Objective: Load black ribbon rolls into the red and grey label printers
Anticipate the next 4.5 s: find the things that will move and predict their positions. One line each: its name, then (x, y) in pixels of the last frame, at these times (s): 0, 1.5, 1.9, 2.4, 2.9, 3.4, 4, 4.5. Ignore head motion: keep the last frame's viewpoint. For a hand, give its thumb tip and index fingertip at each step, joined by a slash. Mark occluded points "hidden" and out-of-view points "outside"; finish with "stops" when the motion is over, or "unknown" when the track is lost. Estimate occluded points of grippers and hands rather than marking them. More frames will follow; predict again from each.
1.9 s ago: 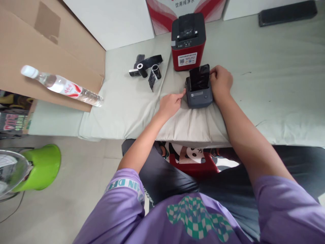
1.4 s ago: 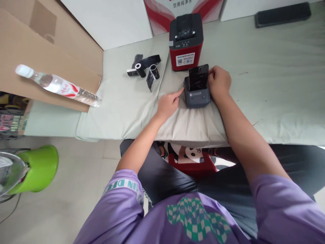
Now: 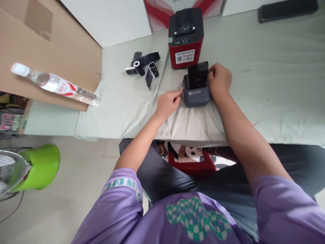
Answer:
left hand: (176, 97)/(183, 91) (176, 92)/(181, 84) (181, 90)/(187, 79) (177, 89)/(183, 78) (177, 87)/(181, 86) (179, 84)/(184, 73) (185, 62)/(182, 70) (195, 84)/(201, 82)

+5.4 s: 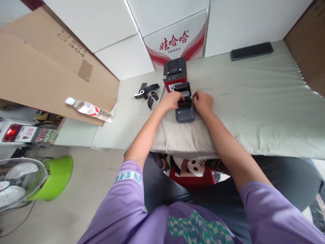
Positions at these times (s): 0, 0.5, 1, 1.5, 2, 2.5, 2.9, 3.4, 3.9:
black ribbon roll with printed tail: (184, 102) (166, 92) (127, 103) (131, 102) (131, 103) (137, 103) (137, 107) stops
black ribbon roll with long tail: (144, 94) (144, 94) (144, 94) (144, 94) (144, 94) (144, 94) (144, 94) (132, 82) (164, 105)
left hand: (179, 104)/(184, 103) (170, 97)/(162, 94) (132, 98)/(126, 103) (137, 99)/(135, 100) (134, 98)/(131, 103) (142, 101)/(141, 103) (137, 95)/(137, 97) (139, 82)/(135, 80) (164, 103)/(165, 101)

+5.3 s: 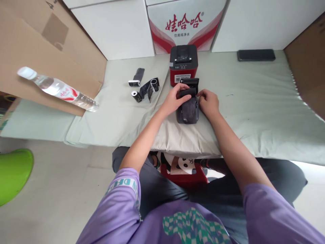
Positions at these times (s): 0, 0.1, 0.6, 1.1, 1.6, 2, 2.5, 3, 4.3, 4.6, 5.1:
black ribbon roll with long tail: (187, 93) (189, 96) (188, 100) (189, 99) (189, 102) (192, 102) hidden hidden hidden hidden hidden
left hand: (191, 97)/(191, 89) (191, 100)/(192, 93) (187, 104)/(189, 96) (191, 101)/(186, 96) (190, 99)/(187, 102) (195, 113)/(193, 104) (187, 100)/(188, 100) (174, 109)/(183, 103) (173, 107)/(182, 101) (172, 108)/(180, 100) (174, 111)/(179, 106)
right hand: (202, 98)/(196, 97) (202, 98)/(196, 97) (201, 98)/(195, 97) (201, 98)/(196, 97) (201, 98)/(196, 97) (198, 85)/(194, 81) (196, 97)/(191, 94) (193, 98)/(190, 94) (191, 101)/(188, 94) (195, 93)/(194, 89) (197, 94)/(197, 89)

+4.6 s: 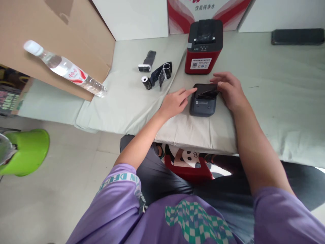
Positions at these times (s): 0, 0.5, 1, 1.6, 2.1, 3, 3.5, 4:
grey label printer: (204, 100) (204, 100) (204, 100) (204, 101) (228, 75) (239, 64) stops
red label printer: (204, 47) (204, 47) (204, 47) (204, 47) (204, 47) (205, 47) (206, 58) (204, 87)
left hand: (184, 98)/(195, 90) (186, 102)/(192, 96) (187, 101)/(193, 96) (185, 103)/(194, 95) (187, 104)/(194, 103) unknown
right hand: (214, 82)/(213, 77) (216, 83)/(216, 78) (210, 82)/(206, 87) (209, 108)/(217, 94) (212, 90)/(252, 63) (201, 66)/(222, 43) (204, 83)/(223, 61) (206, 109)/(220, 88)

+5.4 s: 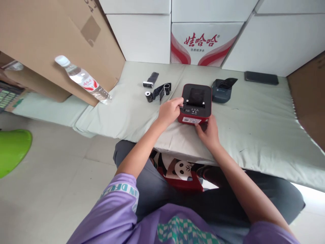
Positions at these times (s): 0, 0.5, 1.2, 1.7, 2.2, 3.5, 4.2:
black ribbon roll with white core: hidden (195, 99) (195, 99) (195, 99) (196, 102) (156, 71) (132, 88)
left hand: (175, 107)/(182, 109) (176, 106)/(182, 109) (173, 101)/(179, 102) (190, 103)/(192, 100) (192, 93)/(197, 87) (160, 73)/(156, 59) (138, 80)/(133, 92)

